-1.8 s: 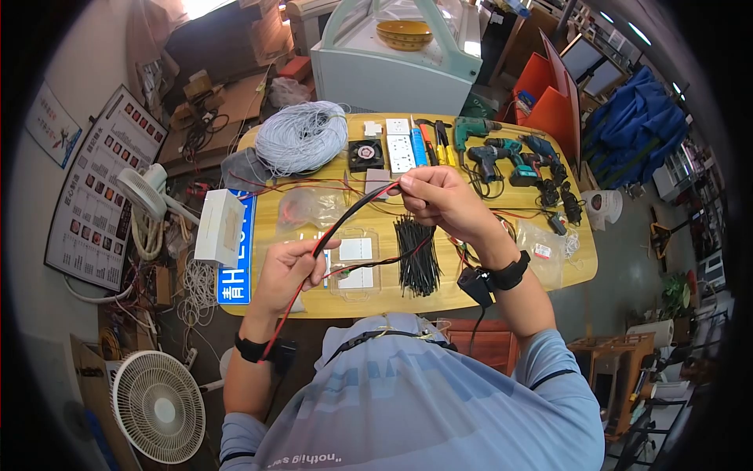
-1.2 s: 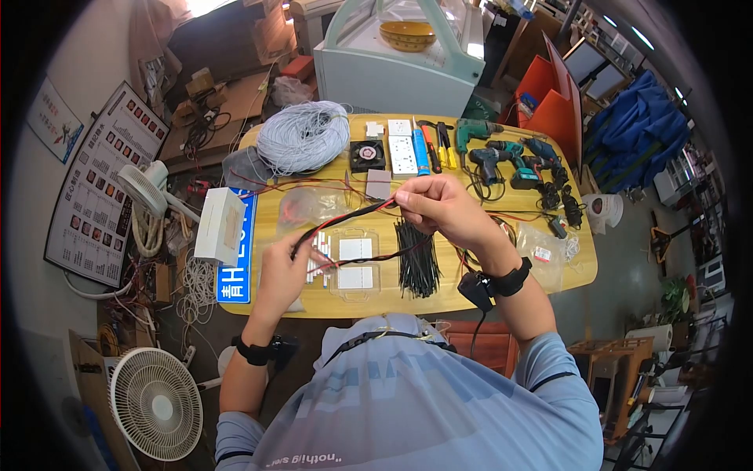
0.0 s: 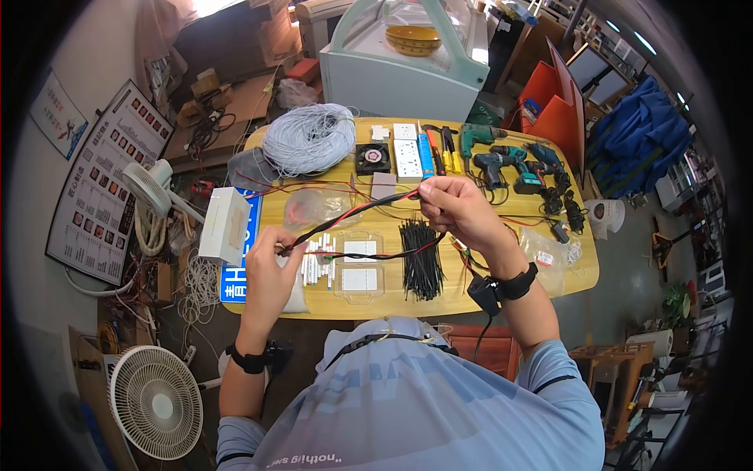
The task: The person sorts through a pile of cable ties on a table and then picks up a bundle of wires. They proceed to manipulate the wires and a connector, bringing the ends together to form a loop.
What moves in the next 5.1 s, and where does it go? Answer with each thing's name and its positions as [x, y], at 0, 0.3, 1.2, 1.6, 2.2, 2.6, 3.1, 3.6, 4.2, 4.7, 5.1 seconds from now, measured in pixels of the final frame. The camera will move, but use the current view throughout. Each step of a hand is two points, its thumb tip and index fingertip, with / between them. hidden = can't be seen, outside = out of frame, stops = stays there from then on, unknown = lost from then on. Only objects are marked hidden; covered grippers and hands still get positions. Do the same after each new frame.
red and black wire harness with connector: [353, 212] [346, 207] [380, 193] [344, 216] [354, 228] [393, 237] [455, 226] [493, 251] stops
red and black wire harness with connector: [329, 184] [329, 184] [329, 184] [329, 184] [329, 184] [329, 184] [329, 184] [329, 184] [329, 184] [329, 184] [416, 146]
left hand: [304, 244]/[288, 247] [295, 242]/[278, 254] [306, 272]/[298, 268] [281, 246]/[270, 247] [295, 255]/[290, 269] [332, 261]/[332, 268] [408, 238]/[406, 236] [490, 218]/[487, 207] [370, 266]/[370, 254] [320, 274]/[320, 271] [363, 212]/[365, 206]
right hand: [427, 183]/[427, 201] [425, 183]/[429, 202] [444, 190]/[444, 206] [425, 210]/[427, 224] [419, 231]/[416, 242] [447, 246]/[442, 254] [502, 250]/[495, 258] [518, 270]/[512, 272] [519, 278]/[522, 285] [485, 220]/[486, 218] [467, 219]/[466, 214]

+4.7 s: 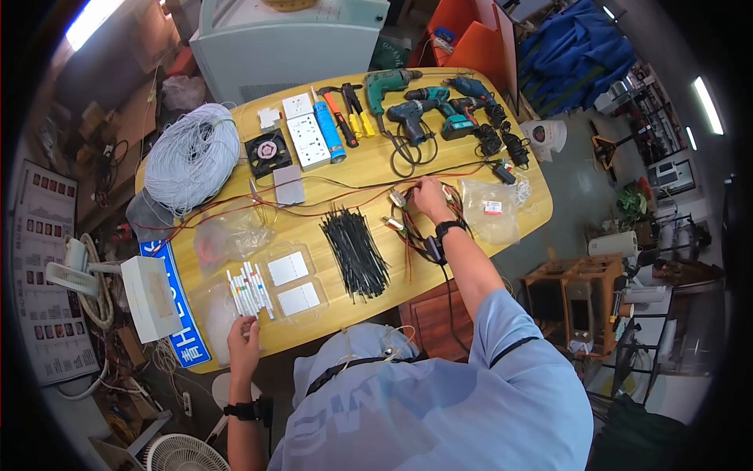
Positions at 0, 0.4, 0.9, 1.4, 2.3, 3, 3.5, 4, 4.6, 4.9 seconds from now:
red and black wire harness with connector: [341, 198] [324, 191] [332, 170] [340, 138] [285, 235] [256, 382] [236, 406] [264, 386] [251, 385] [263, 362]
left hand: [255, 325]/[254, 320] [272, 238]/[272, 230] [285, 209]/[284, 208] [207, 185]/[206, 181] [46, 323]/[55, 329] [182, 399]/[182, 380] [245, 401]/[216, 386] [231, 378]/[229, 349] [233, 379]/[231, 361] [252, 374]/[245, 360]
right hand: [417, 188]/[418, 185] [396, 192]/[392, 185] [401, 177]/[397, 171] [478, 145]/[482, 144] [525, 144]/[522, 136] [282, 374]/[298, 353] [255, 377]/[265, 360] [314, 335]/[276, 335] [282, 387]/[243, 359] [271, 310]/[275, 320]

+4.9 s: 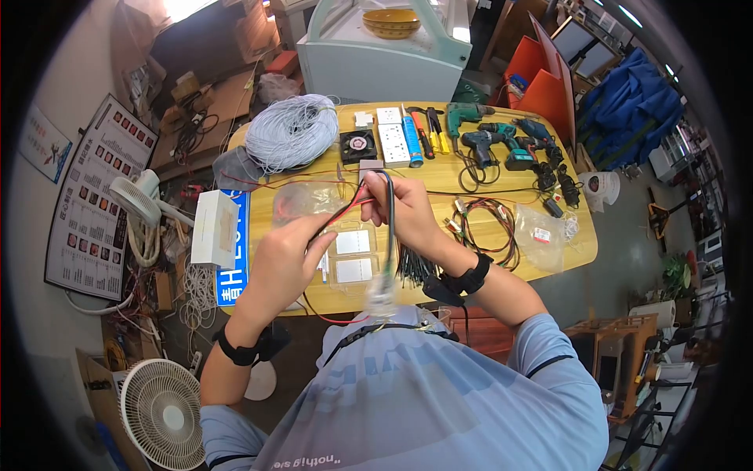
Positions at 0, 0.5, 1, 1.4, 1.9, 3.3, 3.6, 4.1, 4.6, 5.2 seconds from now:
red and black wire harness with connector: [349, 208] [360, 214] [334, 216] [329, 214] [335, 200] [308, 213] [308, 194] [323, 188] [319, 218] [330, 231]
left hand: [328, 231]/[327, 221] [317, 240]/[320, 234] [310, 228]/[311, 225] [299, 227]/[300, 222] [276, 215]/[277, 215] [261, 227]/[262, 222] [246, 213]/[253, 209] [236, 221]/[240, 224] [234, 230]/[237, 233] [275, 239]/[273, 235]
right hand: [367, 182]/[360, 204] [399, 179]/[379, 210] [365, 246]/[352, 226] [348, 281]/[338, 252] [373, 221]/[361, 211] [345, 240]/[329, 241] [342, 245]/[326, 241] [396, 204]/[376, 188] [385, 242]/[387, 222] [392, 254]/[385, 245]

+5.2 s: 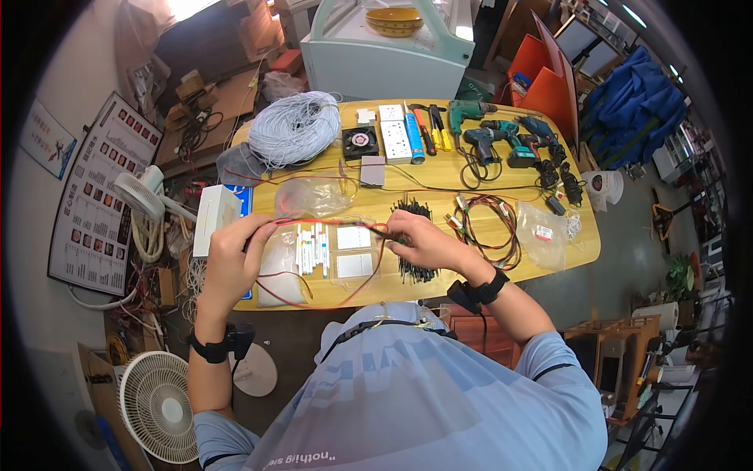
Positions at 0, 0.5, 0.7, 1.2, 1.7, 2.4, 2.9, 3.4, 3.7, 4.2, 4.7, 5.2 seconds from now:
red and black wire harness with connector: [327, 221] [320, 231] [322, 233] [326, 217] [348, 178] [324, 174] [336, 191] [347, 224] [342, 194] [334, 165] [340, 186] [345, 196]
left hand: [272, 228]/[270, 224] [252, 227]/[251, 225] [252, 225]/[253, 226] [324, 228]/[318, 213] [247, 228]/[243, 226] [284, 229]/[281, 226] [302, 239]/[317, 213] [256, 218]/[250, 209] [251, 199]/[242, 202] [249, 220]/[266, 228] [330, 215]/[343, 192] [288, 211]/[288, 202]
right hand: [389, 246]/[382, 237] [377, 255]/[373, 250] [380, 271]/[371, 258] [342, 226]/[342, 240] [407, 170]/[406, 181] [373, 172]/[372, 188] [404, 161]/[396, 182] [407, 189]/[396, 200] [375, 187]/[376, 201] [382, 155]/[377, 175] [390, 166]/[393, 193] [398, 194]/[394, 210]

